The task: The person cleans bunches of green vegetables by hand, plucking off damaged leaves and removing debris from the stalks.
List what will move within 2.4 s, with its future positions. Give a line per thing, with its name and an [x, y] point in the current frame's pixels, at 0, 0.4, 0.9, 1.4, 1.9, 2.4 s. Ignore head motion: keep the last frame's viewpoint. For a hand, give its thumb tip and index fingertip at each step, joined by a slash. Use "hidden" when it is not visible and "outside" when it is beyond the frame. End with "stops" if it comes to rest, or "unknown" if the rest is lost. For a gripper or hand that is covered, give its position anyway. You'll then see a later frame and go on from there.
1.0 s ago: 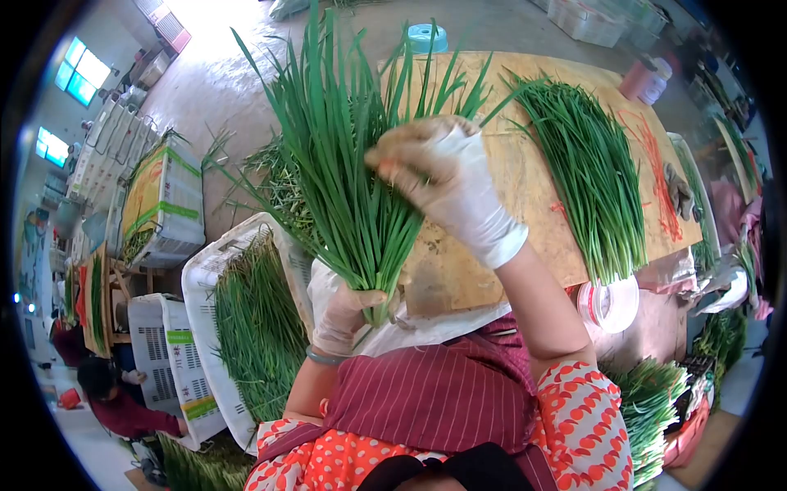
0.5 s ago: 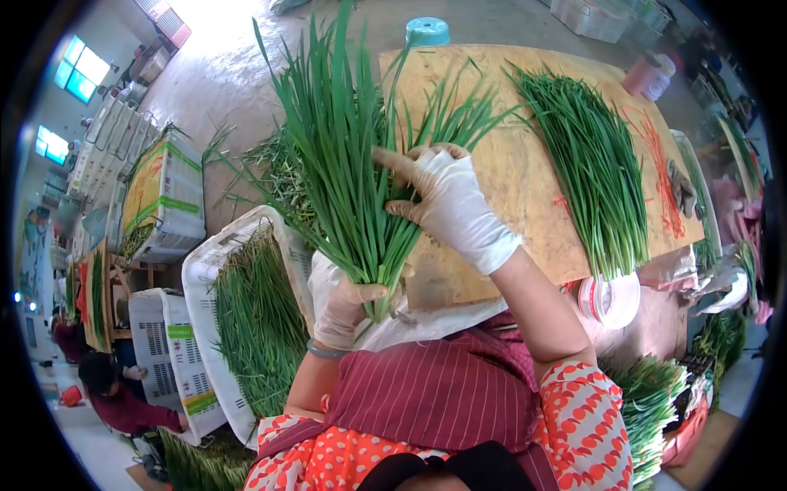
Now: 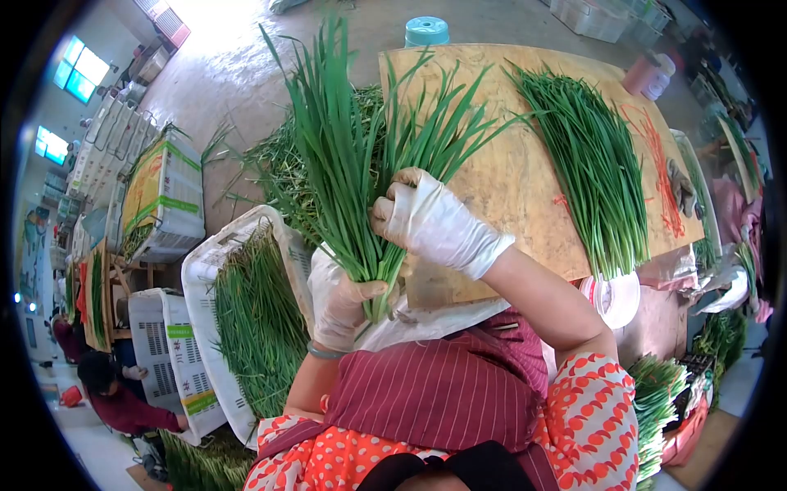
bunch of green garlic chives: [357, 196] [342, 192] [223, 210] [228, 212] [247, 211] [370, 160]
single chive leaf with pale end: hidden [410, 140] [372, 118] hidden hidden hidden
left hand: [385, 286]/[398, 262] [366, 282]/[374, 252] [263, 258]/[263, 241] [230, 266]/[251, 217] [242, 288]/[276, 230] [412, 223]/[410, 215]
right hand: [395, 225]/[388, 219] [445, 97]/[440, 93] [370, 60]/[359, 41] [309, 222]/[293, 191] [334, 200]/[324, 195] [373, 206]/[385, 174]

